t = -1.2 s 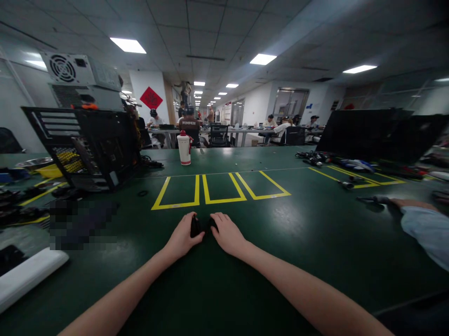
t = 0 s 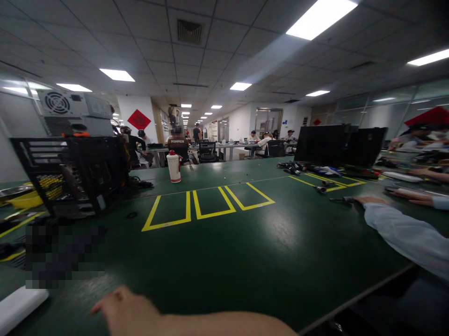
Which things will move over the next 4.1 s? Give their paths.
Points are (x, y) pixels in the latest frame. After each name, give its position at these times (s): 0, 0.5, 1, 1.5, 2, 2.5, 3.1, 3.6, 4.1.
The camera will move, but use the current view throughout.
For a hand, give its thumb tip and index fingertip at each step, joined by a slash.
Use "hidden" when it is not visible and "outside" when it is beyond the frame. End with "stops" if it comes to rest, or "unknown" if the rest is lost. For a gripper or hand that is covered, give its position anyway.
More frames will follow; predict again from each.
black computer mouse: hidden hidden (155, 265) (201, 225) stops

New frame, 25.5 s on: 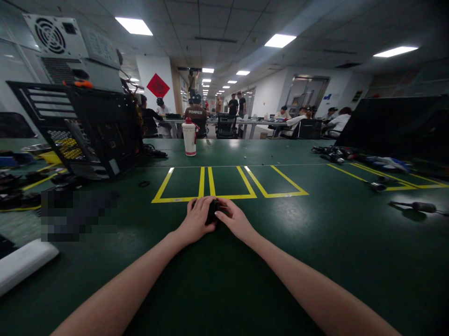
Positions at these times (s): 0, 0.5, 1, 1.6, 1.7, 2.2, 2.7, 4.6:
right hand: (218, 213)/(216, 200) (218, 214)/(217, 201) (218, 214)/(217, 204) (219, 214)/(217, 204) (220, 216)/(216, 201) (220, 216)/(218, 202) (223, 215)/(223, 202) (310, 282)/(306, 266)

